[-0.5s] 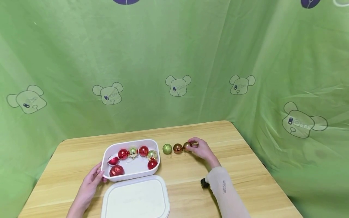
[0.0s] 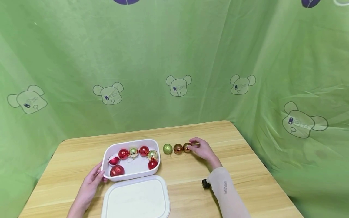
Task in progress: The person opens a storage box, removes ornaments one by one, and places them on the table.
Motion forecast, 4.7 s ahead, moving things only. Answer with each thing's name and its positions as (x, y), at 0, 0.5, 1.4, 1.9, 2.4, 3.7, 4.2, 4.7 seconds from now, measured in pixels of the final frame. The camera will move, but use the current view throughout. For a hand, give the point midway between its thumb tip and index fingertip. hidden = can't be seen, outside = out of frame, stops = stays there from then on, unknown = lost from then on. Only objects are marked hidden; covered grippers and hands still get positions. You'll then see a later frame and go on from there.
large ribbed red ornament: (117, 172) (117, 172) (117, 172) (117, 172) (116, 171) (129, 156) (144, 148) (164, 144)
right hand: (197, 143) (194, 135) (135, 162) (125, 166) (125, 167) (138, 151) (154, 143) (172, 140)

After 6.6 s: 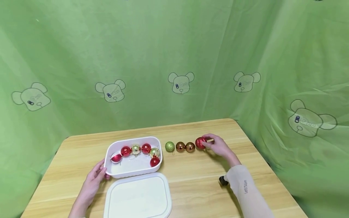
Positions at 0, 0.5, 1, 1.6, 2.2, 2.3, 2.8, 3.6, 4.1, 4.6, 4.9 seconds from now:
right hand: (210, 139) (209, 141) (210, 140) (212, 139) (203, 133) (195, 136) (171, 148) (145, 150) (127, 155) (124, 161) (123, 163)

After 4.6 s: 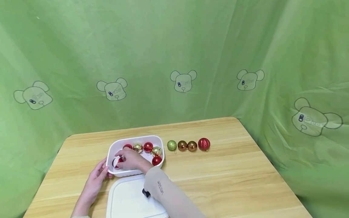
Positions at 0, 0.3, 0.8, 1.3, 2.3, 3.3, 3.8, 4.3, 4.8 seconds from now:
red and white ornament: (118, 162) (117, 163) (117, 164) (118, 163) (129, 151) (175, 144) (198, 140) (211, 139) (216, 140)
right hand: (126, 160) (125, 162) (125, 163) (126, 161) (136, 150) (181, 142) (205, 138) (218, 136) (223, 138)

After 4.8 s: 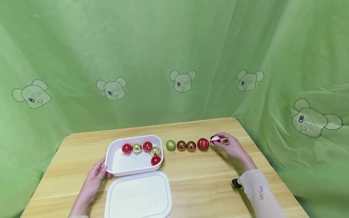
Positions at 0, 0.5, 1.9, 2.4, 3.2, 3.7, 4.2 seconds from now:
right hand: (222, 138) (222, 140) (221, 141) (224, 139) (219, 135) (189, 137) (169, 145)

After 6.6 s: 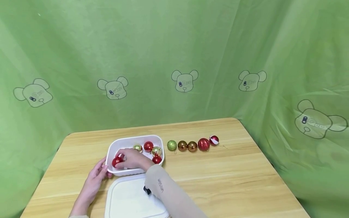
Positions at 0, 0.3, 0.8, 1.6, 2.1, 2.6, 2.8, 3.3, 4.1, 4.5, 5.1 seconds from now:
shiny red ball ornament: (117, 162) (118, 160) (127, 158) (168, 151) (175, 154) (175, 158) (175, 159) (175, 159) (172, 155) stops
right hand: (125, 162) (126, 159) (136, 156) (176, 150) (183, 152) (183, 156) (182, 157) (183, 157) (184, 154) (185, 153) (167, 146)

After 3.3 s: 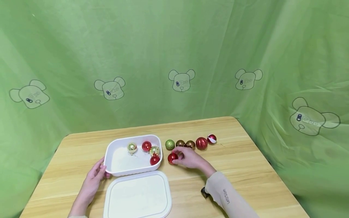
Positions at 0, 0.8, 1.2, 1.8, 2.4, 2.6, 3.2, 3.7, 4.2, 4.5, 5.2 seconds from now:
right hand: (181, 156) (182, 153) (183, 152) (165, 145) (144, 146) (141, 146) (137, 153) (137, 155) (139, 155) (139, 155) (140, 151)

